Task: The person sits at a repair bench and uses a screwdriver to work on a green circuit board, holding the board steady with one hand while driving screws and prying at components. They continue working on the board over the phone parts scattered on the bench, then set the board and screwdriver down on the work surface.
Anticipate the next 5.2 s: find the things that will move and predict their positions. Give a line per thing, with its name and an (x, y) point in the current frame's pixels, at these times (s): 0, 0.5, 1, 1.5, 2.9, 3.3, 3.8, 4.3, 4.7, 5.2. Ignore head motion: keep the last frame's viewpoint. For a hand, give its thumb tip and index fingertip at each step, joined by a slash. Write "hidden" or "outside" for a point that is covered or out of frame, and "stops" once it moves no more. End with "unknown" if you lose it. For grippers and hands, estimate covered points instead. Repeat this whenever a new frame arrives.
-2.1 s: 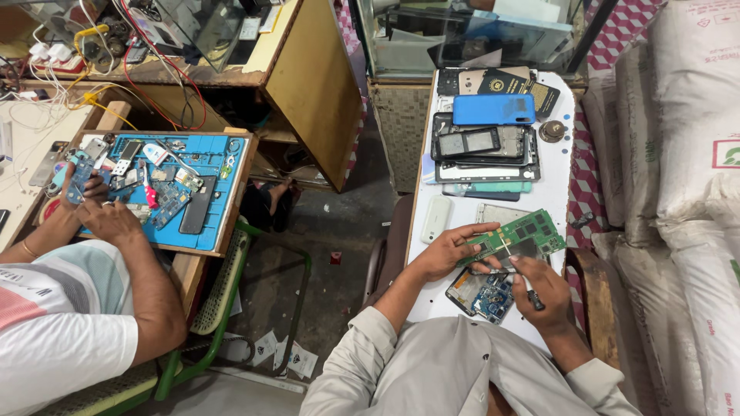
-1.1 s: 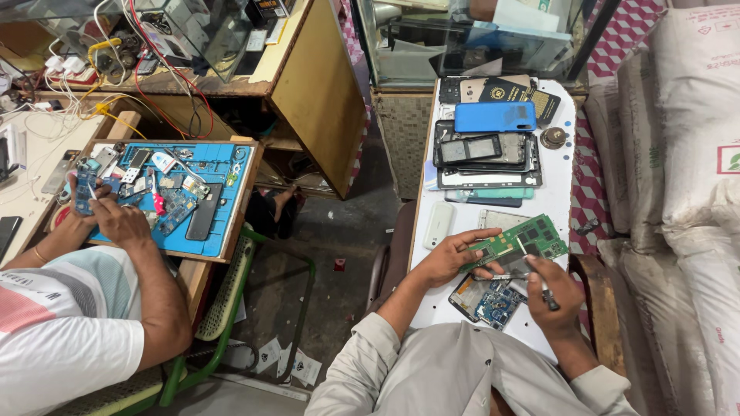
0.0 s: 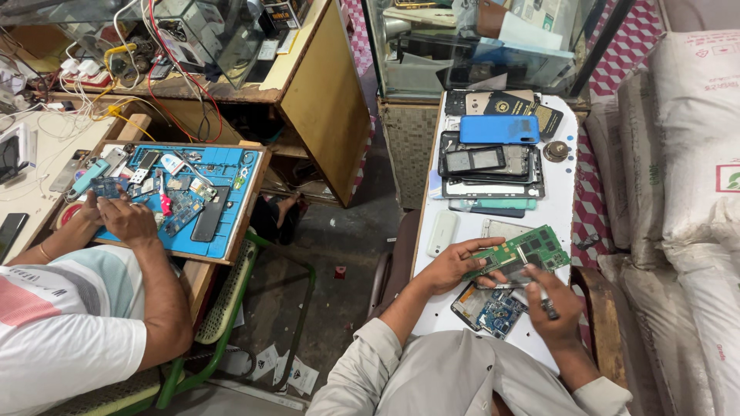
green circuit board: (520, 252) (521, 251) (521, 250) (521, 249) (500, 258) (489, 255) (483, 251) stops
screwdriver: (541, 295) (535, 294) (540, 290) (541, 289) (512, 288) (507, 282) (518, 299) stops
left hand: (487, 259)/(503, 242) (486, 259)/(503, 242) (487, 256)/(503, 241) (488, 257)/(504, 240) (469, 262)/(474, 250) (464, 264)/(458, 246) (474, 287)/(466, 246) (475, 296)/(466, 248) stops
right hand: (532, 282)/(531, 266) (527, 285)/(527, 268) (533, 283)/(532, 265) (533, 280)/(533, 264) (505, 288)/(509, 264) (544, 292)/(530, 260) (548, 291)/(564, 266) (535, 290)/(543, 261) (554, 288)/(561, 261) (565, 358)/(573, 366)

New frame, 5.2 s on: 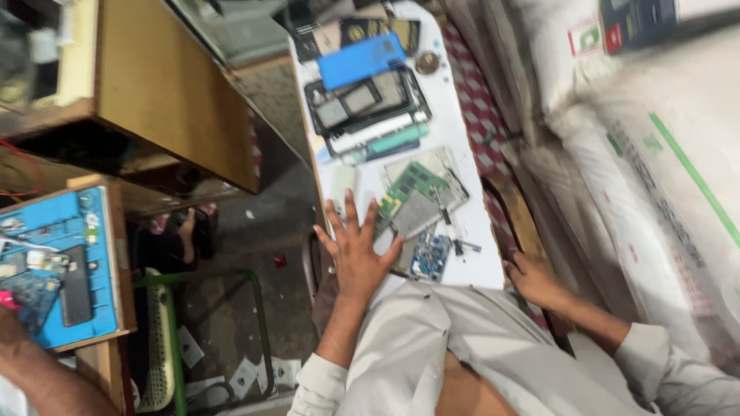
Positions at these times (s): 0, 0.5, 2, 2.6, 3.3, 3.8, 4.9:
left hand: (401, 240)/(375, 200) (368, 224)/(338, 193) (311, 221)/(323, 211) (317, 214)/(330, 205) (312, 224)/(331, 222) (323, 233)/(303, 217) (288, 244)/(287, 237)
right hand: (500, 258)/(508, 260) (518, 272)/(507, 258) (447, 222)/(451, 201) (460, 215)/(462, 195) (527, 259)/(526, 248) (516, 249)/(514, 235) (510, 256)/(512, 239)

